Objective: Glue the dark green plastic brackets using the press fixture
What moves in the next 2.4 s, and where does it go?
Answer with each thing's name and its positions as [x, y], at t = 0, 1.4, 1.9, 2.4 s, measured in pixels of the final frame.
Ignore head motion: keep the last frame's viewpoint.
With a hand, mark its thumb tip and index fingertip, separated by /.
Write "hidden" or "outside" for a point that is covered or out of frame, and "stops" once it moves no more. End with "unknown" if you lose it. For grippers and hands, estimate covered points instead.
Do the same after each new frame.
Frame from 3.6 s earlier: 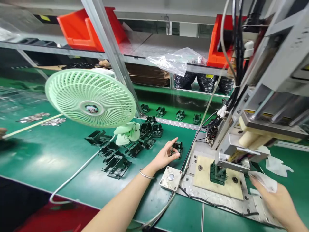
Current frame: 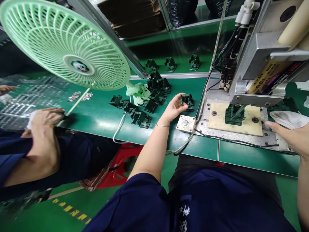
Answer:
dark green plastic bracket: [235, 115] [235, 115] [236, 117] [259, 152]
dark green plastic bracket: [188, 102] [189, 102] [181, 94] [232, 121]
white wiping cloth: [289, 119] [286, 118] [254, 104] [285, 149]
left hand: [188, 107]/[186, 95] [189, 108]/[186, 95] [182, 98]/[178, 88] [242, 123]/[232, 113]
right hand: [266, 123]/[279, 126] [263, 123]/[274, 126] [236, 119]/[254, 114] [261, 149]/[280, 152]

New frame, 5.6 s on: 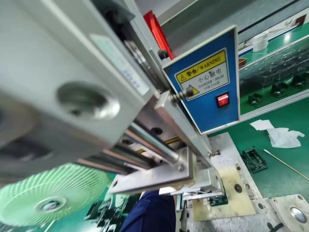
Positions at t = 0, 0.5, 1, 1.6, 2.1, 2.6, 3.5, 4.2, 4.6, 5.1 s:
dark green plastic bracket: hidden hidden [169, 173] [183, 166] [187, 161] [186, 163] [186, 162] [186, 163] [186, 164] [182, 163]
white wiping cloth: hidden hidden hidden [287, 180] [290, 177] [294, 174] [288, 176] [287, 177] [283, 179] [230, 175]

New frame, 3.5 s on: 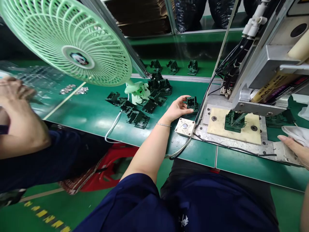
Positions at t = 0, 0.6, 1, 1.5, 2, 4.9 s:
dark green plastic bracket: [235, 122] [235, 122] [235, 122] [235, 121] [251, 160] hidden
dark green plastic bracket: [192, 104] [192, 104] [191, 105] [189, 102] [221, 131] [223, 127]
white wiping cloth: [296, 135] [295, 135] [293, 134] [257, 113] [272, 157] hidden
left hand: [193, 112]/[191, 97] [194, 112]/[191, 97] [193, 113]/[191, 98] [191, 105]/[186, 94] [233, 130]/[221, 124] unknown
right hand: [278, 137]/[293, 142] [277, 138]/[291, 144] [272, 136]/[288, 144] [237, 124]/[252, 125] [253, 153]/[260, 158] unknown

